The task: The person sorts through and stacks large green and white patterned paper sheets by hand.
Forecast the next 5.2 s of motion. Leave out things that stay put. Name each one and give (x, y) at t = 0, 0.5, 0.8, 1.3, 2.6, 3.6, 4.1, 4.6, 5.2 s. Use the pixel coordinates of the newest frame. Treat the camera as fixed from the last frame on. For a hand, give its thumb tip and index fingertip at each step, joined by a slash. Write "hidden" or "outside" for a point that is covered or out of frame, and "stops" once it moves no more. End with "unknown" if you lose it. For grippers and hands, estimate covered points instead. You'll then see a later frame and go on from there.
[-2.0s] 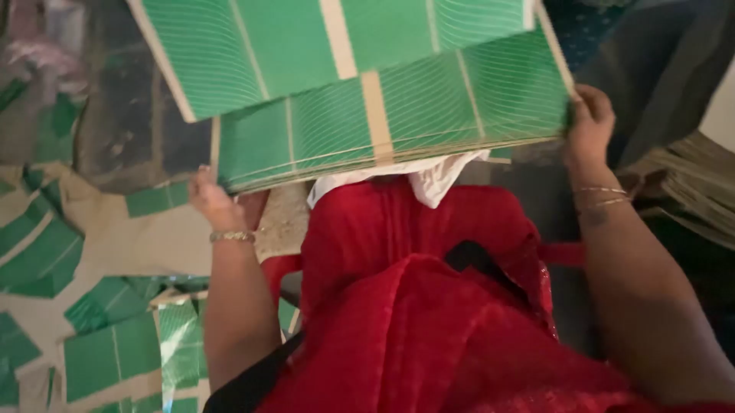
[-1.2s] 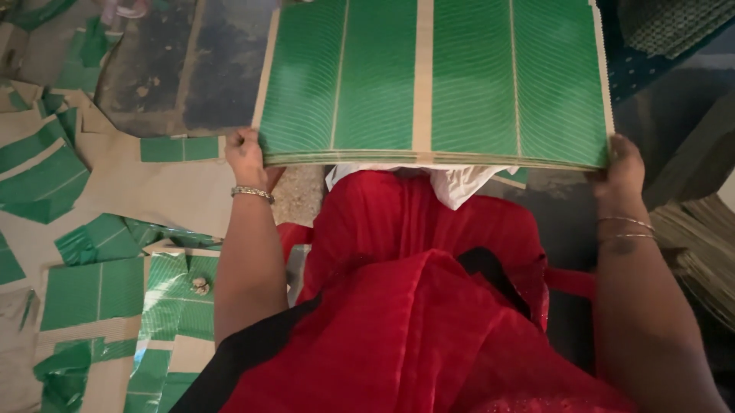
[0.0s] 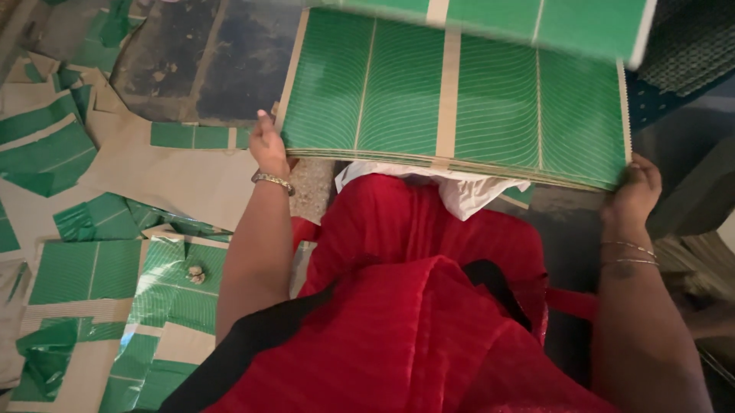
stack of green patterned sheets: (450, 98) (446, 96) (454, 94) (446, 129) (456, 94) (458, 140) (467, 168) (454, 180) hidden
green sheet with peeling corner: hidden hidden hidden hidden hidden (474, 55) (479, 91) (485, 105) (468, 135)
left hand: (263, 112)/(279, 117) (238, 116)/(257, 112) (280, 119)/(281, 113) (246, 118)/(260, 125) (270, 113)/(281, 113) (265, 117)/(263, 106) (324, 129)/(302, 97) (262, 50)/(262, 55) (286, 139)/(291, 117)
right hand: (634, 165)/(632, 154) (654, 165)/(630, 157) (642, 165)/(630, 153) (685, 176)/(647, 161) (666, 166)/(630, 157) (673, 161)/(643, 146) (646, 172)/(649, 162) (649, 169)/(648, 160) (647, 162)/(642, 154)

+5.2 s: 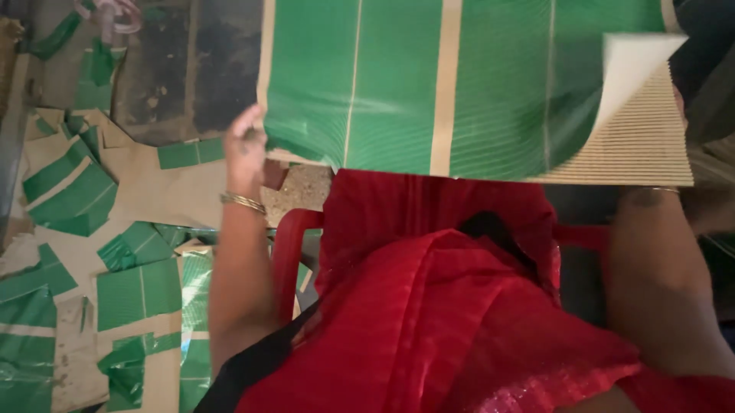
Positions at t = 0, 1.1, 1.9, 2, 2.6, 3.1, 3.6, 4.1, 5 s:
stack of green patterned sheets: hidden (447, 96) (438, 86) (439, 80) (437, 89) (443, 66) (442, 77) (446, 81) (438, 64)
left hand: (259, 131)/(258, 107) (277, 142)/(270, 127) (279, 129)/(261, 123) (277, 125)/(261, 123) (227, 120)/(221, 111) (257, 121)/(254, 115) (237, 124)/(236, 115) (264, 109)/(237, 95) (318, 113)/(285, 89)
right hand: (656, 82)/(649, 74) (529, 155)/(529, 105) (542, 141)/(563, 102) (587, 111)/(604, 94) (684, 93)/(660, 91) (698, 83)/(644, 92) (500, 181)/(515, 102) (505, 140)/(532, 90) (485, 145)/(502, 71)

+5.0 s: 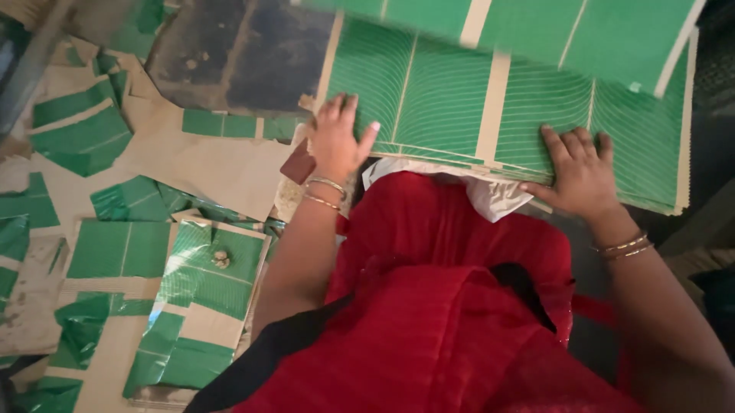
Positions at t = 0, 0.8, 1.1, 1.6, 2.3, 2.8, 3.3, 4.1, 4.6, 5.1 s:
stack of green patterned sheets: (496, 106) (504, 94) (498, 104) (492, 92) (497, 95) (498, 95) (498, 98) (505, 113) (511, 123) (492, 162)
left hand: (374, 123)/(350, 95) (313, 114)/(312, 109) (312, 114)/(312, 116) (270, 118)/(269, 103) (320, 118)/(313, 109) (317, 116)/(312, 110) (312, 113)/(313, 110) (319, 111)/(299, 96) (321, 58)/(301, 32) (290, 26)/(278, 6)
right hand: (520, 188)/(550, 125) (686, 182)/(683, 177) (682, 181)/(678, 180) (680, 178)/(682, 170) (674, 180)/(680, 172) (672, 184)/(681, 175) (671, 187)/(710, 171) (693, 177)/(712, 169) (727, 176)/outside (632, 208)/(635, 183)

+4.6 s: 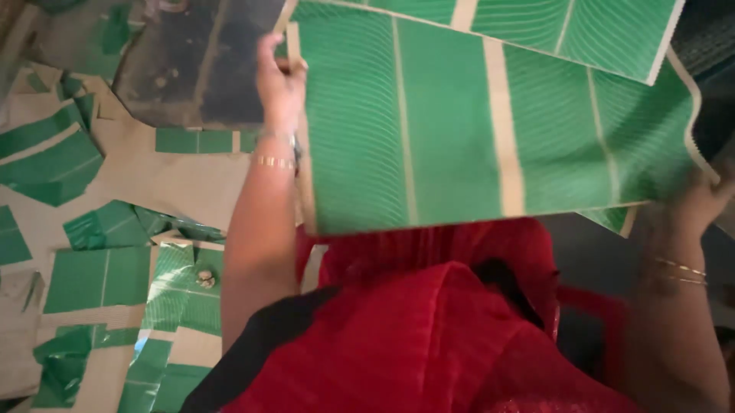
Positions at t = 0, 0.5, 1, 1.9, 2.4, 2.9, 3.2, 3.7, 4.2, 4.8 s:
stack of green patterned sheets: (488, 126) (470, 164) (463, 178) (492, 136) (507, 137) (532, 163) (620, 210) (691, 201) (699, 252) hidden
stack of green patterned sheets: hidden hidden hidden (493, 14) outside (505, 22) (578, 50) (494, 106) (480, 135) (478, 132)
left hand: (302, 64)/(281, 39) (271, 33)/(258, 13) (260, 38)/(251, 24) (317, 117)/(292, 82) outside outside (406, 41)/(393, 11) (333, 109)/(329, 87) (360, 210)/(375, 147) (348, 165)/(341, 112)
right hand: (694, 175)/(714, 161) (605, 207)/(607, 183) (606, 216)/(630, 181) (534, 232)/(568, 180) (540, 233)/(579, 182) (505, 255)/(505, 208) (575, 271)/(583, 207) (662, 284)/(699, 254) (543, 215)/(561, 176) (589, 207)/(617, 158)

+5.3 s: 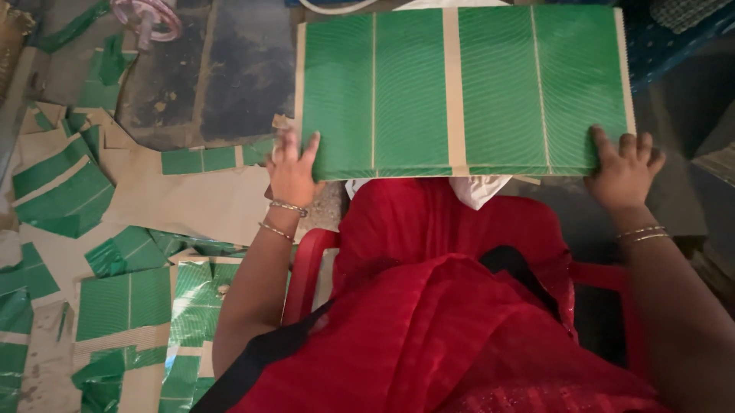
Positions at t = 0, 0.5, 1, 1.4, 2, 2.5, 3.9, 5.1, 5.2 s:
stack of green patterned sheets: (457, 92) (460, 105) (455, 90) (450, 88) (445, 82) (459, 93) (441, 89) (454, 85) (450, 89)
left hand: (328, 179)/(314, 132) (301, 141)/(305, 147) (276, 131)/(290, 127) (284, 140)/(281, 133) (271, 133)/(266, 132) (274, 134)/(275, 130) (261, 139)/(256, 133) (269, 131)/(270, 123) (275, 134)/(271, 123)
right hand: (590, 170)/(602, 134) (635, 146)/(624, 150) (666, 136)/(658, 134) (651, 139)/(649, 130) (653, 131)/(650, 125) (731, 150)/(670, 141) (644, 133)/(641, 121) (663, 133)/(659, 124) (658, 135)/(654, 125)

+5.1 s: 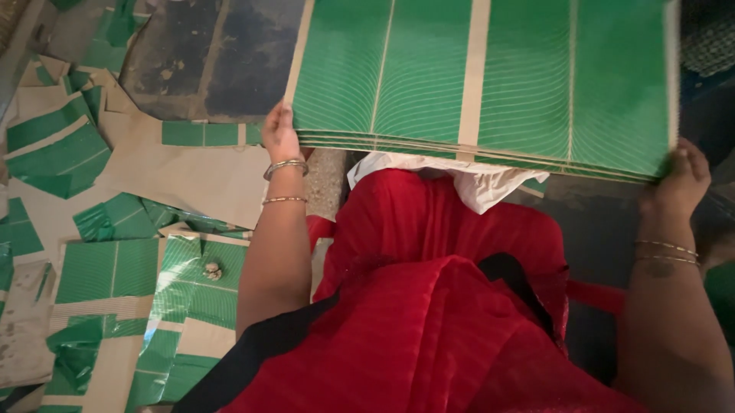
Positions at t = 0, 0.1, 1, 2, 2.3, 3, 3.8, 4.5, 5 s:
stack of green patterned sheets: (477, 78) (472, 82) (472, 82) (504, 92) (499, 93) (461, 108) (467, 122) (472, 98) (472, 90)
left hand: (283, 106)/(285, 99) (288, 110)/(286, 99) (281, 109)/(279, 103) (318, 104)/(293, 86) (310, 101)/(303, 91) (248, 112)/(258, 112) (269, 115)/(285, 110) (270, 112)/(293, 108) (267, 110)/(272, 100)
right hand: (683, 148)/(680, 139) (677, 149)/(675, 139) (677, 153)/(665, 151) (724, 156)/(709, 146) (697, 161)/(697, 148) (662, 156)/(663, 145) (685, 155)/(669, 153) (684, 157)/(682, 147) (692, 155)/(687, 147)

